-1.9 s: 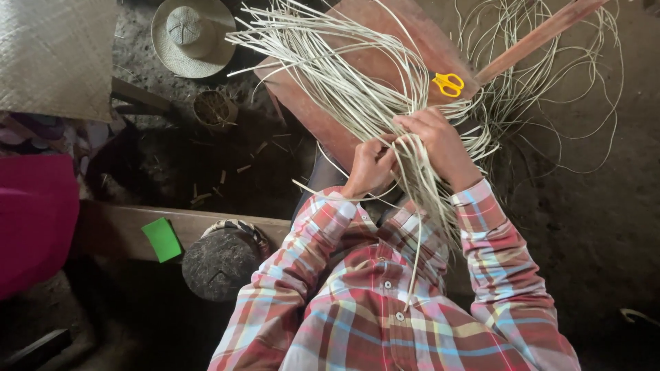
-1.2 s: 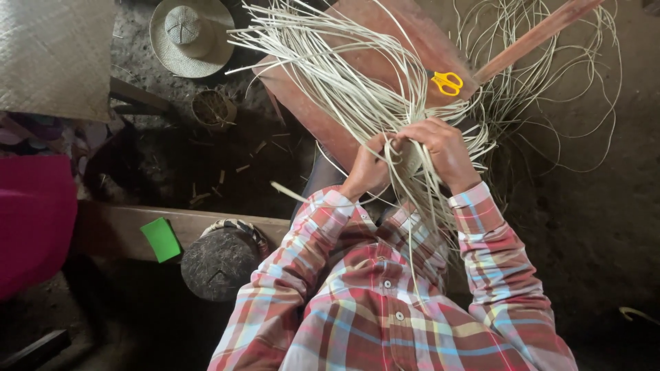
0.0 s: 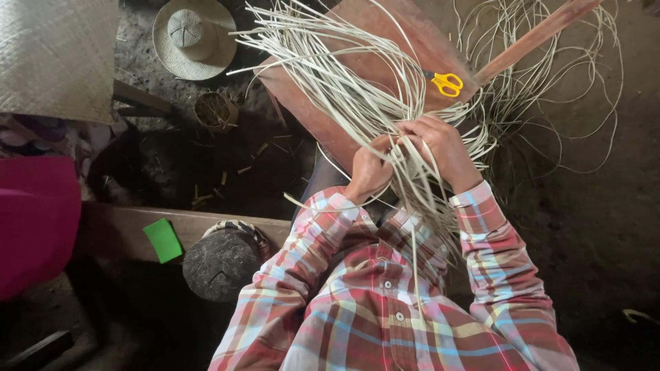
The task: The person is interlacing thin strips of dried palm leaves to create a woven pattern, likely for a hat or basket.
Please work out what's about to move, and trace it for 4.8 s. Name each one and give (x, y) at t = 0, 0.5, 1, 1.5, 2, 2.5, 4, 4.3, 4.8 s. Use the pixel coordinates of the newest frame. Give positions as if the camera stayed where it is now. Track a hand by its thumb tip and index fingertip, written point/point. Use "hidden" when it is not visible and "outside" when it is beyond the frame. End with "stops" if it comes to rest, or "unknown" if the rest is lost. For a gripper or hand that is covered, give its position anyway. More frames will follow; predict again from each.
left hand: (395, 154)/(404, 139) (404, 147)/(409, 148) (402, 160)/(410, 148) (403, 148)/(402, 143) (404, 147)/(404, 144) (413, 155)/(409, 156) (414, 138)/(407, 132) (416, 145)/(411, 133) (416, 145)/(416, 146)
right hand: (402, 132)/(396, 130) (416, 146)/(407, 147) (402, 142)/(403, 139) (410, 152)/(406, 158) (411, 151)/(408, 150) (420, 147)/(416, 150) (388, 186)/(407, 135) (392, 155)/(409, 125) (406, 150)/(421, 123)

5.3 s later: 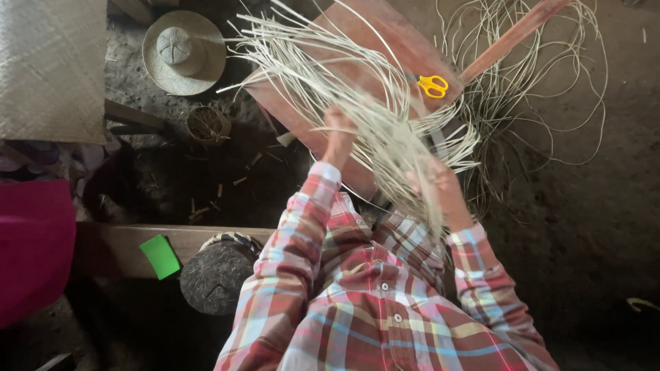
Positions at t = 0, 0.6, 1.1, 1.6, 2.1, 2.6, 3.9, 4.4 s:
palm leaf weaving with long loose strips: (400, 144) (401, 150) (409, 127) (404, 131) stops
left hand: (343, 106)/(346, 104) (305, 78)/(325, 112) (398, 134)/(398, 139) (397, 138)/(392, 137) (402, 143)/(397, 134) (391, 146)/(388, 145) (381, 152)/(378, 153) (383, 154)/(381, 148)
right hand: (403, 178)/(410, 158) (475, 172)/(500, 155) (408, 172)/(414, 136) (407, 155)/(406, 143) (401, 141)/(401, 136) (354, 195)/(344, 187) (401, 151)/(403, 158) (409, 152)/(395, 132)

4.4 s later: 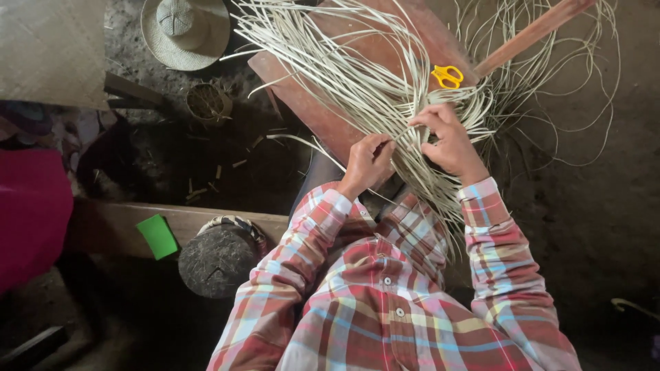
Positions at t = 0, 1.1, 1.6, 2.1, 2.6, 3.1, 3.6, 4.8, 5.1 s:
right hand: (423, 145)/(410, 122) (412, 130)/(401, 138) (424, 128)/(402, 137) (409, 134)/(401, 135) (399, 133)/(402, 126) (405, 129)/(396, 129) (401, 134)/(404, 129) (396, 139)/(396, 126) (408, 137)/(400, 143)

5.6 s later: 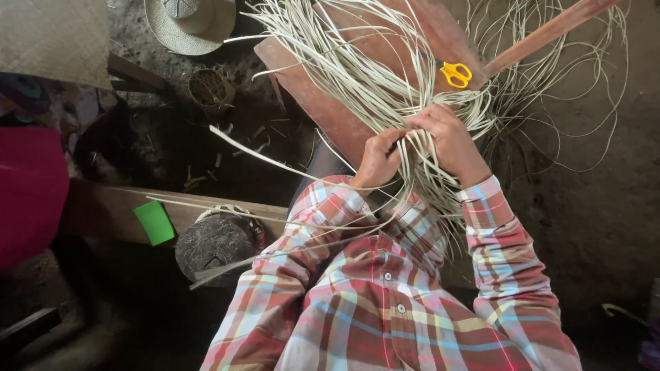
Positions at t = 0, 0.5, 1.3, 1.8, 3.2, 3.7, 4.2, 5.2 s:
left hand: (410, 143)/(412, 132) (413, 141)/(410, 133) (413, 142)/(412, 133) (414, 139)/(414, 138) (406, 109)/(407, 102) (307, 41)/(309, 47) (413, 115)/(414, 122) (424, 129)/(420, 123)
right hand: (412, 128)/(407, 126) (421, 126)/(407, 129) (416, 126)/(411, 125) (417, 134)/(409, 133) (407, 152)/(420, 142) (501, 193)/(525, 192) (434, 112)/(434, 106) (410, 125)/(416, 128)

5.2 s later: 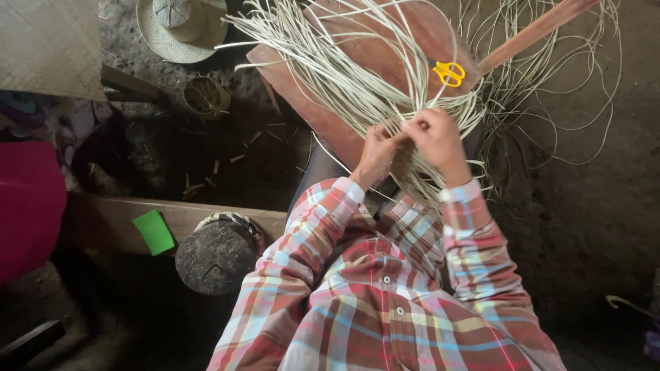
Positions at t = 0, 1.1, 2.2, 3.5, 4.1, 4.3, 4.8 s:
left hand: (417, 131)/(412, 125) (427, 125)/(422, 126) (389, 140)/(377, 137) (391, 143)/(392, 135) (386, 144)/(391, 132) (381, 143)/(383, 140) (389, 142)/(387, 139)
right hand: (403, 128)/(409, 130) (424, 130)/(444, 134) (411, 143)/(413, 149) (403, 124)/(392, 130) (402, 146)/(398, 145) (404, 144)/(400, 143) (398, 143)/(393, 141)

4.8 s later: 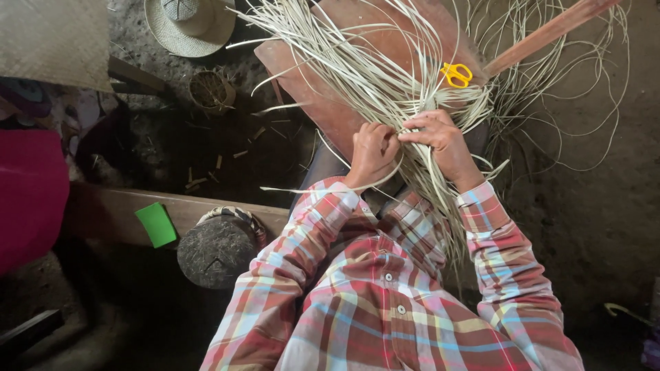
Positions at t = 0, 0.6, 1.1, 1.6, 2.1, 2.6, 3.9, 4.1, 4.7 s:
palm leaf weaving with long loose strips: (422, 122) (423, 121) (421, 121) (417, 122) (417, 124) (415, 129) (410, 129) stops
left hand: (396, 140)/(394, 137) (400, 134)/(406, 136) (406, 139)/(408, 137) (398, 136)/(403, 139) (405, 140)/(407, 135) (399, 140)/(404, 135) (412, 135)/(414, 141) (403, 149)/(410, 137) (404, 141)/(411, 140)
right hand: (406, 141)/(401, 138) (405, 135)/(407, 133) (404, 138)/(402, 130) (406, 137)/(401, 139) (404, 136)/(400, 124) (414, 133)/(402, 137) (410, 136)/(407, 140) (418, 134)/(407, 135) (406, 144)/(408, 139)

